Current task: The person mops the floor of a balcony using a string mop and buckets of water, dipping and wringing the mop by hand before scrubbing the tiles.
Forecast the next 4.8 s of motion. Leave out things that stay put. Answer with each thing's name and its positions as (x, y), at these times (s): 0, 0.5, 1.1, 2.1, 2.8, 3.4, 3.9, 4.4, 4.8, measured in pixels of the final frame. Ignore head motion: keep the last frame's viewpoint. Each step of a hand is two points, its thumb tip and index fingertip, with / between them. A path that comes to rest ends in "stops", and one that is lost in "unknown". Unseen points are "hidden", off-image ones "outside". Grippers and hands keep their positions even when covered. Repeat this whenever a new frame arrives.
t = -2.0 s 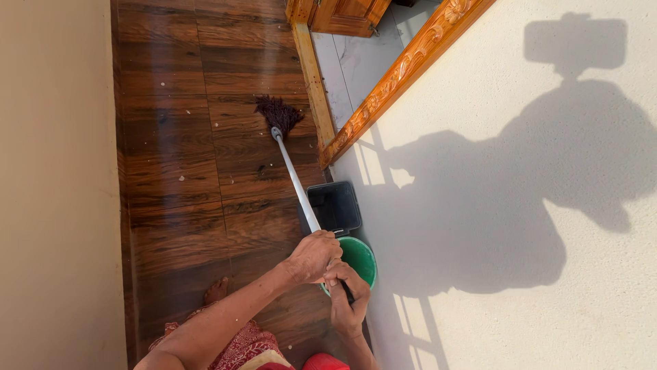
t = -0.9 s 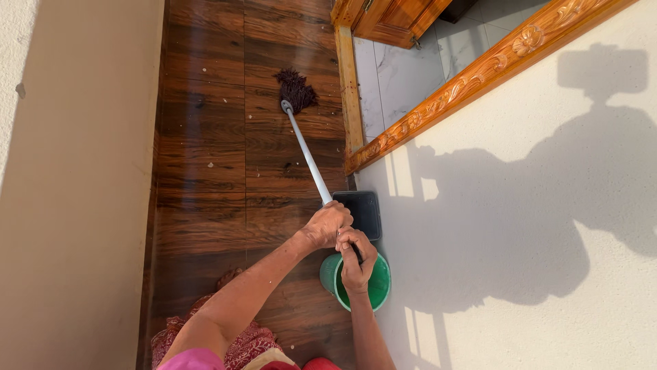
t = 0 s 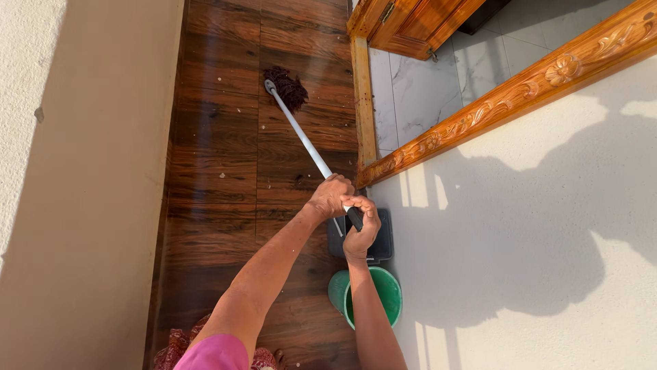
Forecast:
string mop with white handle: (300, 133) (275, 165) (261, 180) (226, 222) (201, 110) (238, 206) (208, 182) (220, 159) (265, 231)
left hand: (346, 205)/(343, 202) (319, 240)/(316, 239) (344, 237)/(334, 224) (295, 312)/(290, 305) (262, 178)/(252, 176) (311, 290)/(303, 283) (275, 258)/(266, 240) (286, 229)/(279, 226) (363, 308)/(351, 299)
right hand: (374, 212)/(352, 203) (324, 261)/(308, 258) (343, 246)/(326, 246) (267, 362)/(259, 359) (232, 175)/(226, 177) (292, 313)/(282, 312) (254, 281)/(243, 282) (259, 248)/(252, 248) (371, 330)/(351, 336)

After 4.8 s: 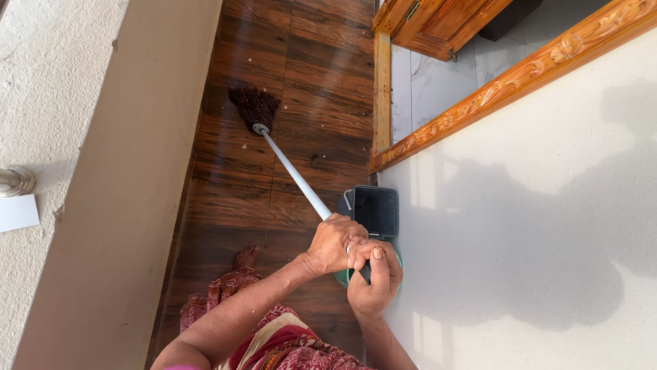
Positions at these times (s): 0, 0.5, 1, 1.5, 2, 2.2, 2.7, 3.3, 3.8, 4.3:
string mop with white handle: (289, 168) (263, 111) (296, 134) (310, 160) (296, 85) (302, 107) (334, 178) (325, 85) (341, 164) (355, 158)
left hand: (366, 249)/(357, 242) (300, 174)/(295, 172) (348, 209)/(337, 203) (376, 246)/(364, 238) (324, 150)/(315, 150) (338, 188)/(327, 186) (390, 292)/(385, 280) (341, 152)/(341, 146) (376, 273)/(376, 262) (402, 261)/(403, 248)
right hand: (372, 251)/(354, 256) (271, 183)/(268, 184) (340, 202)/(331, 205) (385, 246)/(365, 245) (303, 144)/(299, 146) (321, 184)/(316, 185) (403, 292)/(391, 290) (331, 139)/(329, 140) (389, 267)/(382, 267) (423, 262)/(407, 258)

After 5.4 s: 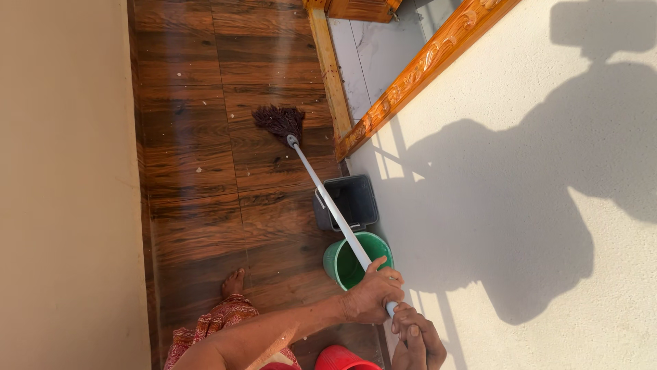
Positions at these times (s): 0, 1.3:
string mop with white handle: (323, 191) (352, 192)
left hand: (389, 306)/(388, 305) (408, 264)/(416, 251)
right hand: (414, 323)/(402, 317) (475, 294)/(459, 285)

